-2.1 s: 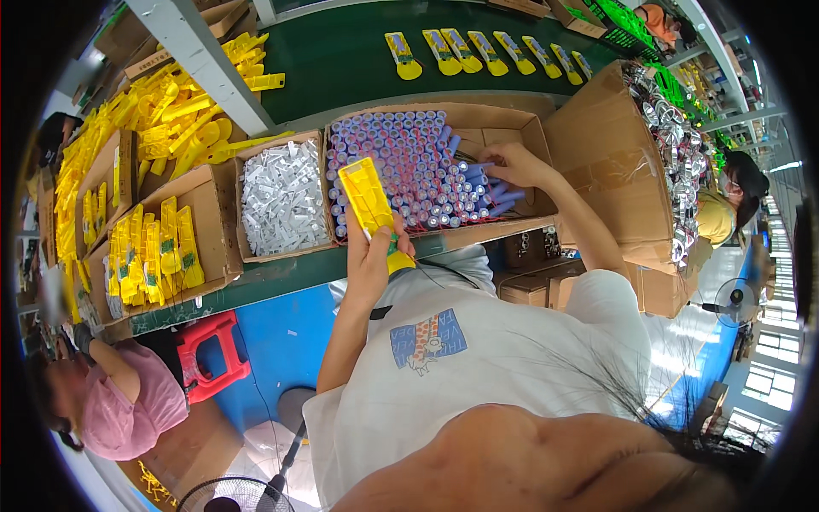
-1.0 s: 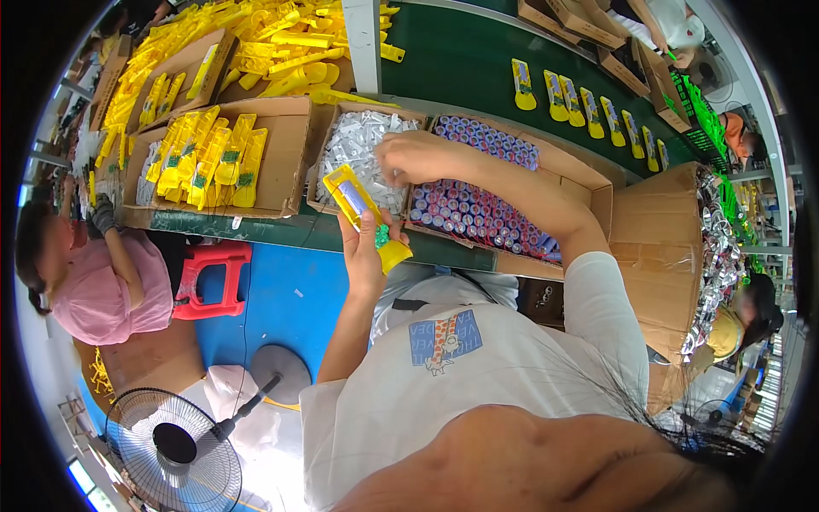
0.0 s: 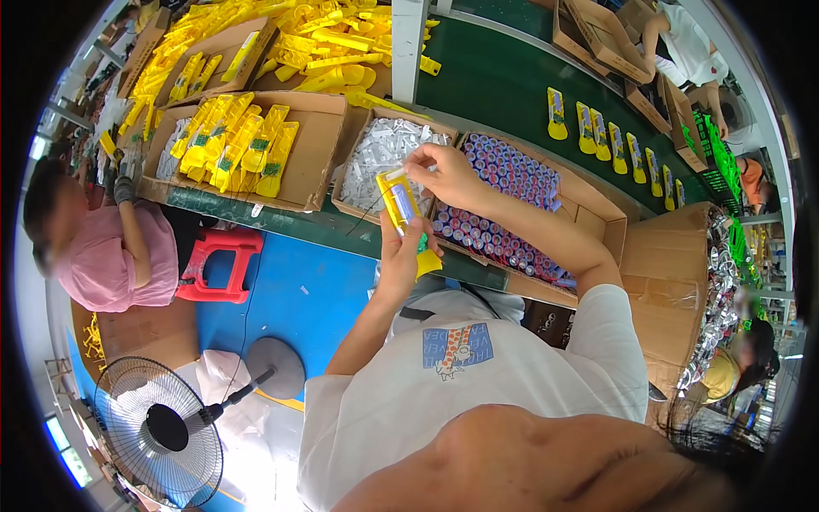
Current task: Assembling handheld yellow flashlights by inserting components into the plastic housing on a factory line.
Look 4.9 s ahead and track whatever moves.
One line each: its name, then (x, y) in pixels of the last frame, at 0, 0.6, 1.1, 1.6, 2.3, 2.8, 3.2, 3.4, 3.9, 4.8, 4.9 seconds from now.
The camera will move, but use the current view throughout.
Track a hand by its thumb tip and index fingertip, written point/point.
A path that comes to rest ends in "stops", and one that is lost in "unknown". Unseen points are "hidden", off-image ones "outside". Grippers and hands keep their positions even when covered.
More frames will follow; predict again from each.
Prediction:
yellow flashlight housing: (407, 220) (473, 169) (554, 106) stops
yellow flashlight housing: hidden hidden (263, 143) (308, 137) (452, 198) (468, 232) (483, 231) (474, 229) (448, 225) (397, 211) (402, 211)
purple cylindrical battery: (403, 202) (479, 144) (521, 118) (557, 98) stops
purple cylindrical battery: hidden hidden hidden hidden hidden (555, 236) (489, 224) (482, 223) (451, 206) (388, 193) (398, 193)
left hand: (417, 217)/(412, 213) (418, 194)/(428, 172) (271, 183)/(263, 169) (318, 157)/(318, 139) (450, 207)/(449, 176) (470, 241)/(477, 208) (490, 242)/(491, 216) (486, 236)/(485, 220) (457, 238)/(453, 202) (407, 213)/(390, 180) (406, 212)/(400, 183)
right hand: (405, 170)/(406, 167) (480, 103)/(474, 102) (511, 68)/(510, 63) (477, 210)/(472, 201) (458, 219)/(461, 212) (559, 238)/(554, 225) (514, 216)/(509, 206) (495, 241)/(496, 232) (449, 227)/(471, 225) (417, 172)/(437, 178) (410, 173)/(431, 175)

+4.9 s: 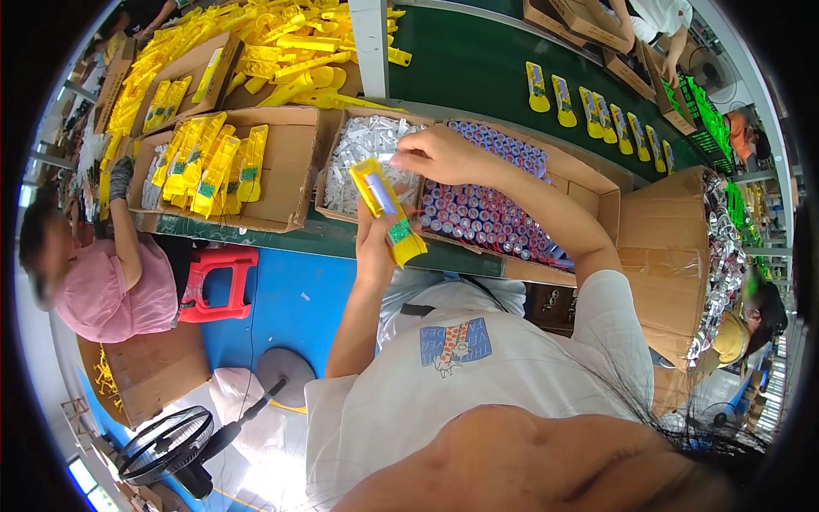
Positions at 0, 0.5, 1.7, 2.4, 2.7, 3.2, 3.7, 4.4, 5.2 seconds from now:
yellow flashlight housing: (386, 211) (449, 146) (555, 90) stops
yellow flashlight housing: hidden hidden (437, 187) (470, 206) (478, 216) (448, 217) (347, 211) (368, 212) (512, 60)
purple cylindrical battery: (380, 193) (447, 124) (559, 81) stops
purple cylindrical battery: hidden hidden hidden hidden (545, 175) (460, 193) (335, 193) (354, 200) (517, 45)
left hand: (391, 211)/(382, 182) (368, 170)/(370, 149) (430, 203)/(422, 171) (462, 220)/(459, 191) (476, 229)/(475, 203) (454, 224)/(455, 201) (356, 216)/(349, 198) (378, 212)/(350, 183) (236, 159)/(228, 151)
right hand: (390, 171)/(413, 169) (445, 86)/(438, 87) (487, 199)/(486, 189) (490, 229)/(499, 224) (536, 182)/(541, 177) (476, 226)/(466, 212) (385, 159)/(379, 152) (379, 182)/(396, 171) (510, 33)/(509, 32)

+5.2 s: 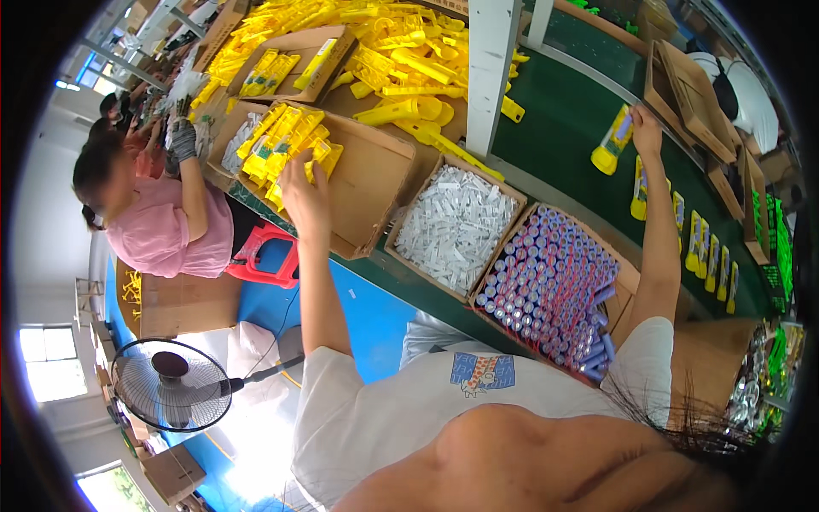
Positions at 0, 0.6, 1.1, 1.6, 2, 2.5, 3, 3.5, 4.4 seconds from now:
yellow flashlight housing: (614, 140) (635, 197) stops
yellow flashlight housing: hidden (451, 238) (476, 258) (484, 265) (502, 287) (505, 286) (424, 269) (433, 272) (450, 272)
purple cylindrical battery: (623, 127) (632, 177) stops
purple cylindrical battery: hidden hidden hidden hidden (600, 281) (511, 278) (418, 247) (432, 252) (452, 256)
left hand: (319, 170)/(313, 160) (438, 221)/(454, 222) (479, 283)/(484, 246) (485, 276)/(489, 244) (513, 311)/(517, 285) (515, 313)/(518, 279) (437, 272)/(431, 253) (443, 281)/(440, 263) (456, 289)/(454, 257)
right hand: (620, 110)/(618, 108) (487, 263)/(467, 253) (491, 280)/(499, 274) (505, 304)/(510, 302) (608, 295)/(610, 283) (516, 305)/(523, 298) (464, 223)/(465, 218) (459, 226)/(458, 219) (457, 227)/(464, 218)

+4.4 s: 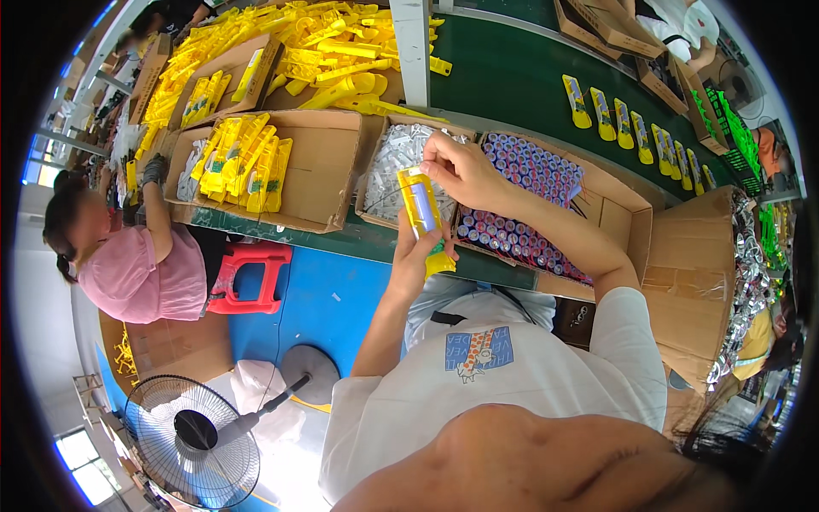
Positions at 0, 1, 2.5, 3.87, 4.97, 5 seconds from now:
yellow flashlight housing: (426, 220) (569, 99) stops
yellow flashlight housing: hidden (264, 168) (454, 191) (453, 219) (410, 225) (410, 225)
purple cylindrical battery: (424, 206) hidden (578, 94) stops
purple cylindrical battery: hidden hidden hidden (453, 200) (401, 202) (401, 202)
left hand: (437, 231)/(426, 203) (276, 193)/(254, 186) (449, 203)/(447, 180) (465, 229)/(460, 208) (412, 213)/(414, 209) (412, 213)/(414, 210)
right hand: (421, 170)/(426, 159) (515, 62)/(514, 56) (469, 217)/(477, 214) (457, 215)/(470, 215) (397, 165)/(397, 161) (398, 165)/(401, 160)

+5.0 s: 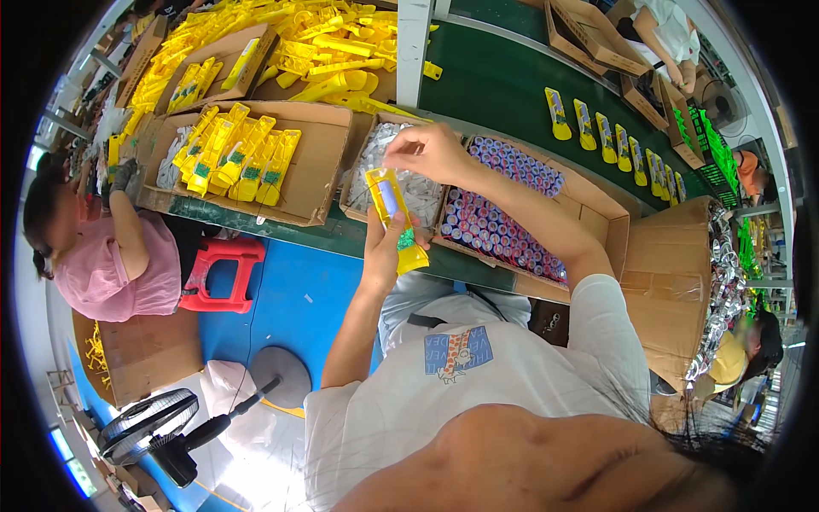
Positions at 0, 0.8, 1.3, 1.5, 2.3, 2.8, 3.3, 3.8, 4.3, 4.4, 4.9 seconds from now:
yellow flashlight housing: (397, 220) (533, 97) (550, 105) stops
yellow flashlight housing: hidden (284, 152) (290, 139) (392, 174) (468, 213) (474, 223) (392, 200) (385, 207) (398, 213) (401, 211) (493, 103)
purple cylindrical battery: (389, 197) (537, 84) (552, 94) stops
purple cylindrical battery: hidden hidden hidden hidden (556, 185) (477, 202) (385, 178) (377, 187) (394, 193) (398, 190) (502, 86)
left hand: (399, 209)/(400, 206) (282, 170)/(268, 155) (326, 152)/(325, 139) (398, 171)/(398, 155) (473, 231)/(470, 202) (480, 226)/(479, 198) (403, 205)/(393, 180) (395, 210)/(383, 185) (405, 216)/(398, 189) (409, 212)/(405, 191) (320, 159)/(314, 148)
right hand: (388, 160)/(390, 156) (535, 67)/(536, 66) (455, 149)/(448, 134) (437, 203)/(419, 200) (557, 182)/(558, 191) (493, 239)/(481, 211) (420, 184)/(403, 169) (409, 169)/(411, 164) (401, 162)/(403, 160) (399, 169)/(403, 162) (504, 67)/(499, 64)

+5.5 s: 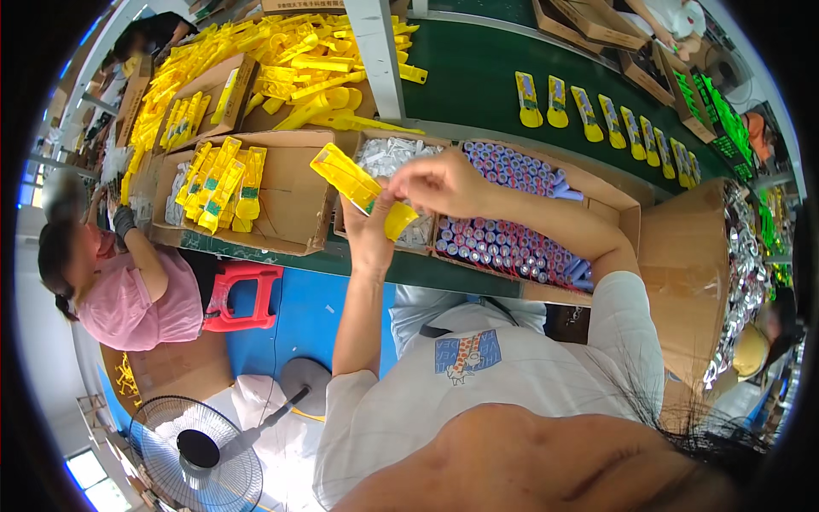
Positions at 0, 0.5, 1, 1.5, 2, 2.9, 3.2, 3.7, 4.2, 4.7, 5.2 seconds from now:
yellow flashlight housing: (361, 189) (436, 212) (466, 228) (421, 223) (381, 234) (396, 234) (411, 237) (444, 211) (523, 101) stops
yellow flashlight housing: hidden hidden hidden (248, 189) (248, 189) (248, 189) (248, 189) (248, 189) (259, 172) (408, 215) (444, 212)
purple cylindrical battery: hidden hidden (552, 190) (418, 209) (368, 225) (381, 223) (400, 223) (434, 193) (485, 139) (533, 90) (533, 90)
left hand: (390, 190)/(369, 172) (435, 215)/(429, 185) (481, 246)/(476, 221) (435, 231)/(424, 208) (391, 239)/(382, 218) (396, 236)/(395, 219) (407, 236)/(408, 222) (409, 229)/(422, 207) (273, 200)/(259, 191) (429, 236)/(414, 198) (439, 220)/(444, 194)
right hand: (402, 198)/(393, 194) (465, 238)/(471, 234) (552, 213)/(547, 207) (427, 225)/(438, 218) (400, 180)/(405, 171) (405, 184)/(394, 175) (393, 188)/(392, 178) (435, 140)/(427, 138) (492, 65)/(488, 58) (424, 223)/(424, 211) (453, 221)/(463, 212)

